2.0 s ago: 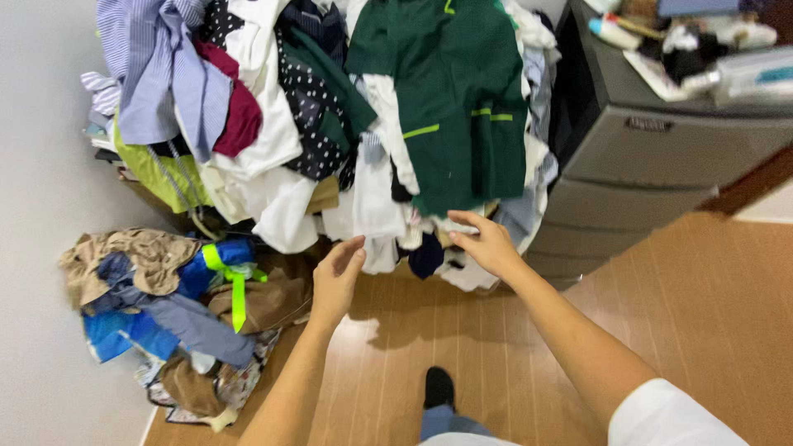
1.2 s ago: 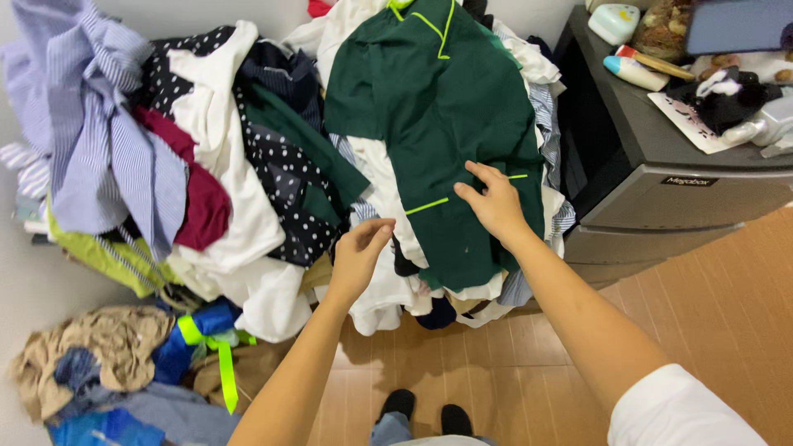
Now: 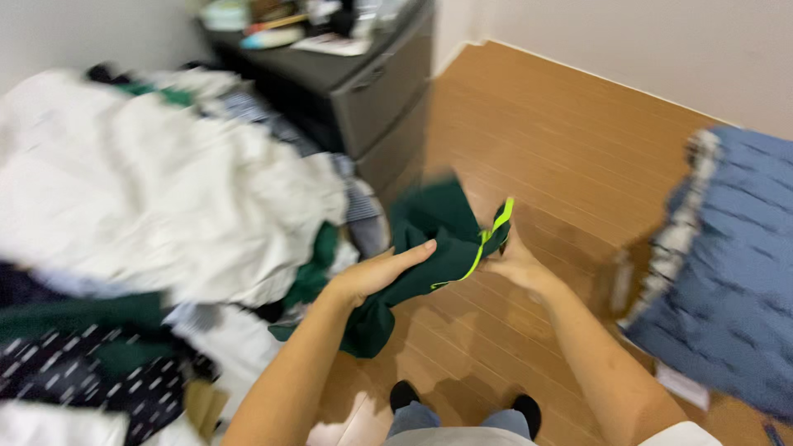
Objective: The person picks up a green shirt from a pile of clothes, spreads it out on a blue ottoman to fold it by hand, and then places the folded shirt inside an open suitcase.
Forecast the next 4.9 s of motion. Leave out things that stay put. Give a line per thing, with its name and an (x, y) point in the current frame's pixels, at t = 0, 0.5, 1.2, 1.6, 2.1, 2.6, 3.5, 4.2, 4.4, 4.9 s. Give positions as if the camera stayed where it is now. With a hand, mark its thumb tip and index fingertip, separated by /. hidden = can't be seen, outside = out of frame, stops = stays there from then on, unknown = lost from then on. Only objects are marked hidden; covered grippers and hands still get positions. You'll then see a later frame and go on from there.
dark green shirt with neon trim: (424, 254) (575, 295) (775, 332) outside outside outside (762, 247) (765, 267) (763, 269) (775, 285)
left hand: (426, 248)/(435, 258) (525, 265)/(514, 262) (682, 287)/(679, 302) (772, 270)/(775, 293) (778, 186)/outside (721, 176)/(706, 171) (552, 247)/(535, 245) (522, 268)/(510, 267) (513, 268)/(502, 267) (521, 276)/(503, 277)
right hand: (473, 266)/(507, 204) (582, 317)/(572, 307) (676, 331)/(694, 284) outside (662, 379)/(654, 358) outside (779, 358)/outside outside/(792, 392) (783, 373)/(772, 382) outside

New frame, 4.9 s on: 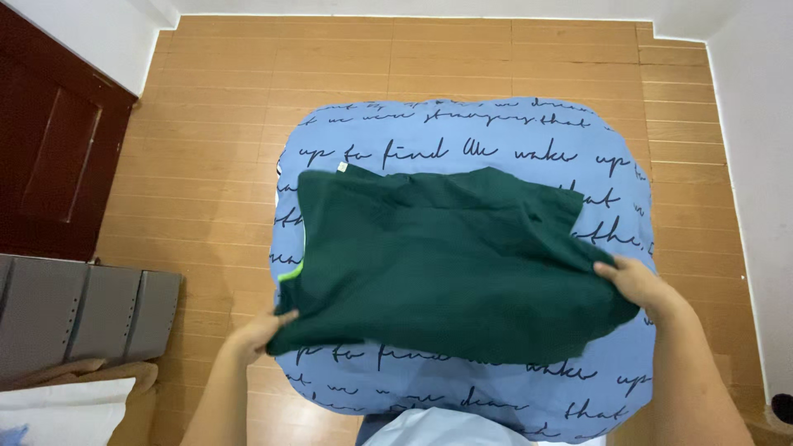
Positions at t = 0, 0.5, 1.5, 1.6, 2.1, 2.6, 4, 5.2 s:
dark green shirt with neon trim: (444, 266) (450, 293) (444, 278) (443, 267) (438, 262) (436, 253) (441, 264) (436, 266)
left hand: (298, 312)/(296, 310) (307, 198)/(292, 190) (296, 139)/(294, 142) (294, 136)/(280, 124) (306, 236)/(285, 238) (293, 262)/(273, 271) (317, 360)/(318, 366) (249, 296)/(238, 293)
right hand: (598, 267)/(604, 267) (579, 226)/(575, 236) (590, 175)/(594, 170) (594, 163)/(597, 157) (558, 267)/(590, 263) (577, 294)/(595, 298) (588, 352)/(601, 354) (572, 246)/(577, 247)

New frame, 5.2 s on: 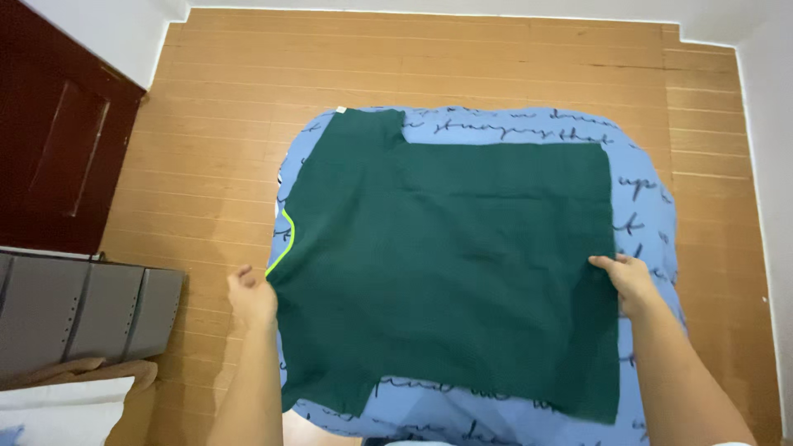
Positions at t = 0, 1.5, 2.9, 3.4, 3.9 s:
dark green shirt with neon trim: (449, 263) (461, 293) (452, 296) (446, 278) (458, 277)
left hand: (260, 273)/(250, 269) (417, 247)/(418, 216) (450, 293)/(452, 256) (442, 320)/(436, 274) (341, 328)/(319, 286)
right hand: (592, 257)/(597, 259) (509, 256)/(511, 222) (484, 294)/(490, 257) (459, 323)/(471, 281) (505, 375)/(519, 331)

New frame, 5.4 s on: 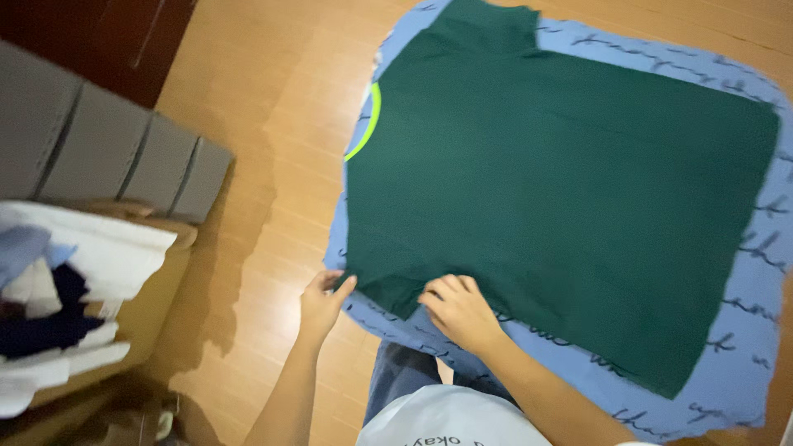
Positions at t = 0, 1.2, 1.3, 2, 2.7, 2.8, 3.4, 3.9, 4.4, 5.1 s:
dark green shirt with neon trim: (539, 198) (511, 190) (504, 188) (512, 190) (530, 174) (528, 172) (533, 181) (507, 183) (522, 185) (546, 205)
left hand: (354, 278)/(341, 272) (343, 228)/(326, 237) (349, 246)/(334, 244) (343, 300)/(338, 291) (357, 171)/(353, 155) (362, 162)/(358, 149) (418, 164)/(410, 139) (491, 270)/(502, 236) (319, 227)/(304, 201) (359, 231)/(340, 222)
right hand: (428, 312)/(420, 300) (638, 288)/(694, 275) (636, 296)/(694, 294) (651, 341)/(652, 339) (699, 276)/(688, 265) (685, 275)/(681, 254) (648, 259)/(656, 243) (583, 282)/(595, 247) (623, 282)/(643, 254) (484, 183)/(487, 161)

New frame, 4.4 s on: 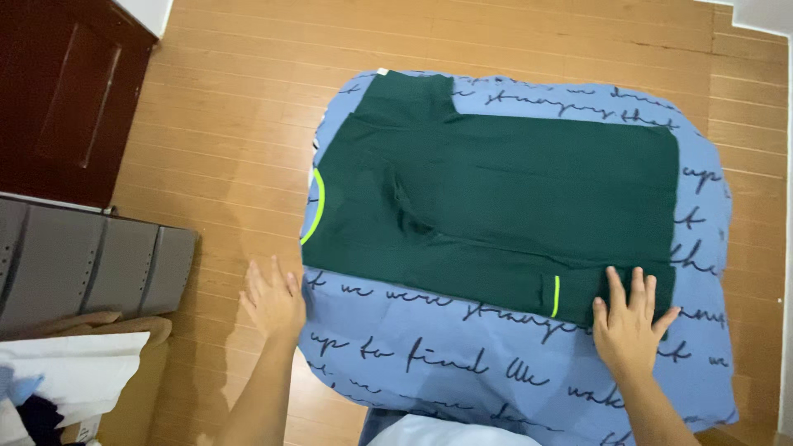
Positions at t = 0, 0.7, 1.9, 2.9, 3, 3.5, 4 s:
dark green shirt with neon trim: (489, 213) (514, 230) (535, 246) (500, 231) (489, 227) (461, 224) (468, 220)
left hand: (297, 273)/(279, 249) (337, 270)/(319, 263) (398, 231)/(400, 240) (372, 226)/(358, 192) (377, 219)/(371, 183) (320, 136)/(299, 113) (335, 96)/(310, 99)
right hand: (598, 298)/(614, 268) (452, 215)/(453, 193) (482, 265)/(479, 278) (466, 277)/(468, 242) (471, 263)/(471, 230) (570, 163)/(584, 131) (578, 147)/(592, 132)

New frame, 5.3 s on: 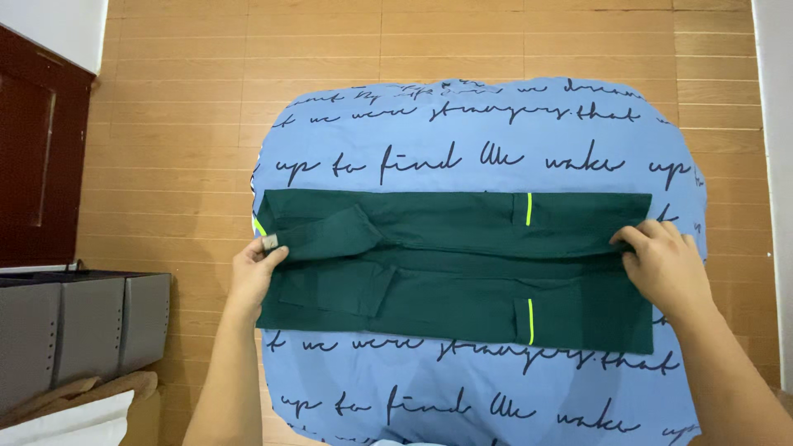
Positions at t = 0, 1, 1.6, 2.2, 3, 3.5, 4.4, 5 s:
dark green shirt with neon trim: (456, 266) (474, 270) (476, 271) (479, 268) (484, 273) (482, 277) stops
left hand: (284, 250)/(284, 244) (311, 279)/(320, 271) (358, 233)/(358, 200) (281, 214)/(294, 197) (336, 229)/(332, 193) (304, 219)/(302, 192) (318, 269)/(312, 280) (315, 273)/(308, 281)
right hand: (628, 253)/(617, 241) (355, 280)/(343, 247) (367, 302)/(361, 287) (371, 295)/(357, 267) (379, 307)/(357, 272) (369, 309)/(357, 282) (422, 267)/(435, 279) (417, 278)/(434, 279)

